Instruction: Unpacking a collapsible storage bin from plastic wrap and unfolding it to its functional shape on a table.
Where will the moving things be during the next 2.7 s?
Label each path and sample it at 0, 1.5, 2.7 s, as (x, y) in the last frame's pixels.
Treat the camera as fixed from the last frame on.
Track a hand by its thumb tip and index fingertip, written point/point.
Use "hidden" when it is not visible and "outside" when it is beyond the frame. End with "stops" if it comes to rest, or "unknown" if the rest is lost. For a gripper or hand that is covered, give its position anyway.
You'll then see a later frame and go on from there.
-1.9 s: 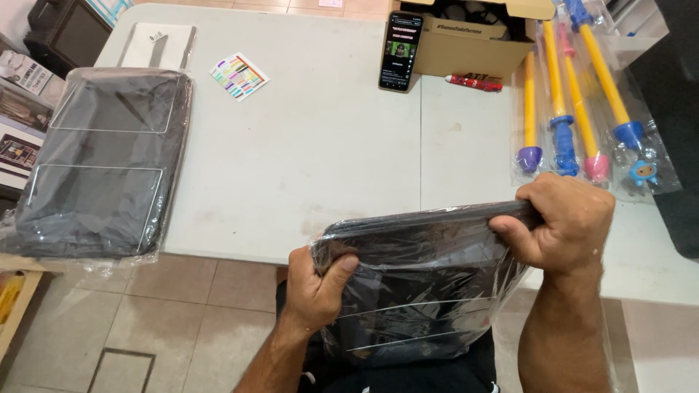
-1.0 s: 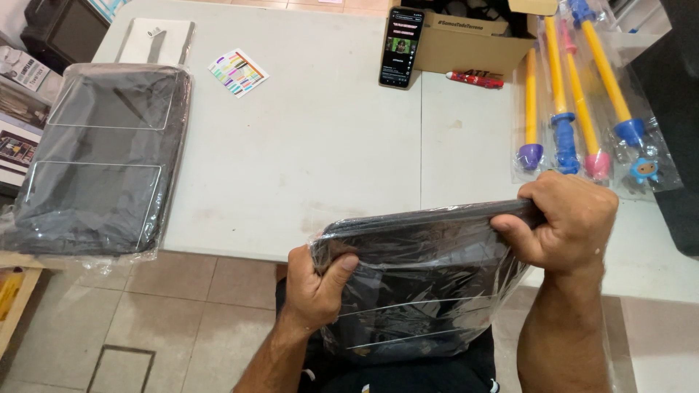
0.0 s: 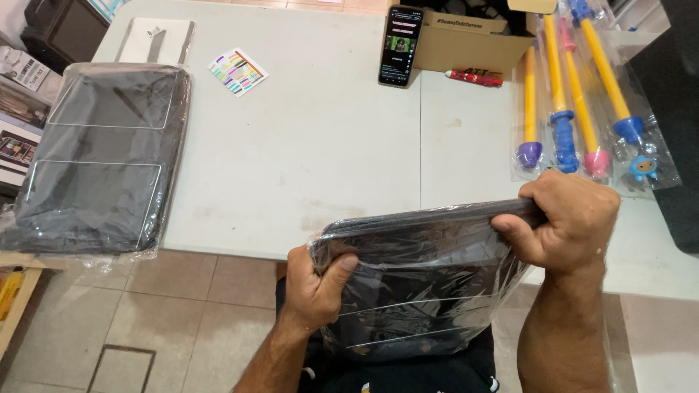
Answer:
folded dark gray storage bin in plastic wrap: (415, 285) (424, 271) (82, 180)
left hand: (354, 255)/(356, 263) (353, 314)/(348, 293) outside/(0, 213)
right hand: (498, 222)/(526, 208) (509, 195)/(532, 184) (428, 241)/(440, 224)

